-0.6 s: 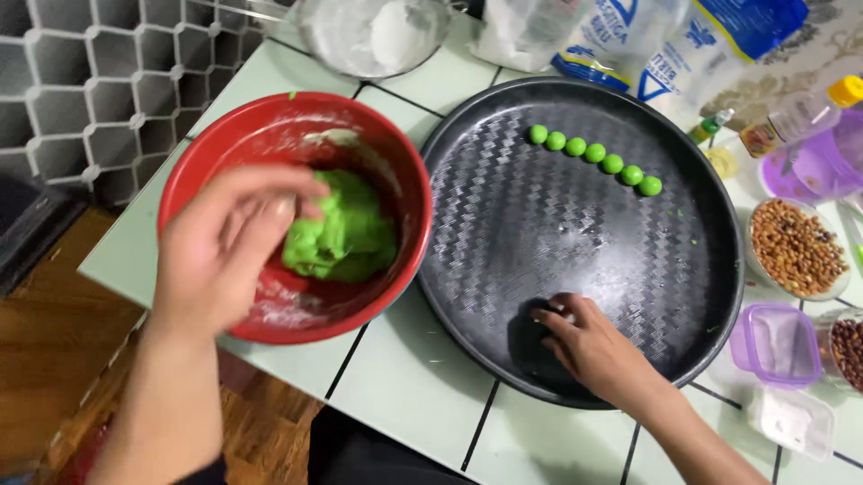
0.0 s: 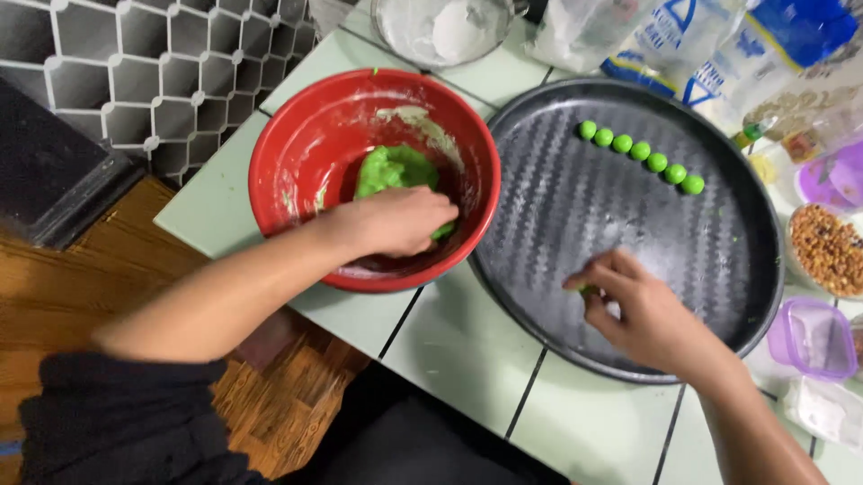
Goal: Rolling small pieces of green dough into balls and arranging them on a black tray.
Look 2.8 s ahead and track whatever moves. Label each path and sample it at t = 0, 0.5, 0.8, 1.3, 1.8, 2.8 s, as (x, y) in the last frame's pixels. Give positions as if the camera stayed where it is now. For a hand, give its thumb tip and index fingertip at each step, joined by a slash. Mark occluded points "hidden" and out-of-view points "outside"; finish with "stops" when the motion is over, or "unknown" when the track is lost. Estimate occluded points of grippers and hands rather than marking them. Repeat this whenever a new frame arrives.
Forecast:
large lump of green dough: (399, 183) (390, 188) (400, 212) (390, 216) (389, 209) (448, 221)
small piece of green dough: (585, 288) hidden hidden hidden (475, 198) (726, 245)
left hand: (425, 242)/(445, 224) (431, 239)/(434, 225) (413, 206)/(415, 203) (386, 198)/(418, 160) (422, 203)/(437, 206) (703, 263)/(724, 228)
right hand: (589, 303)/(573, 290) (468, 212)/(463, 200) (441, 199)/(430, 174) (407, 206)/(416, 187) (457, 214)/(448, 193) (734, 243)/(742, 226)

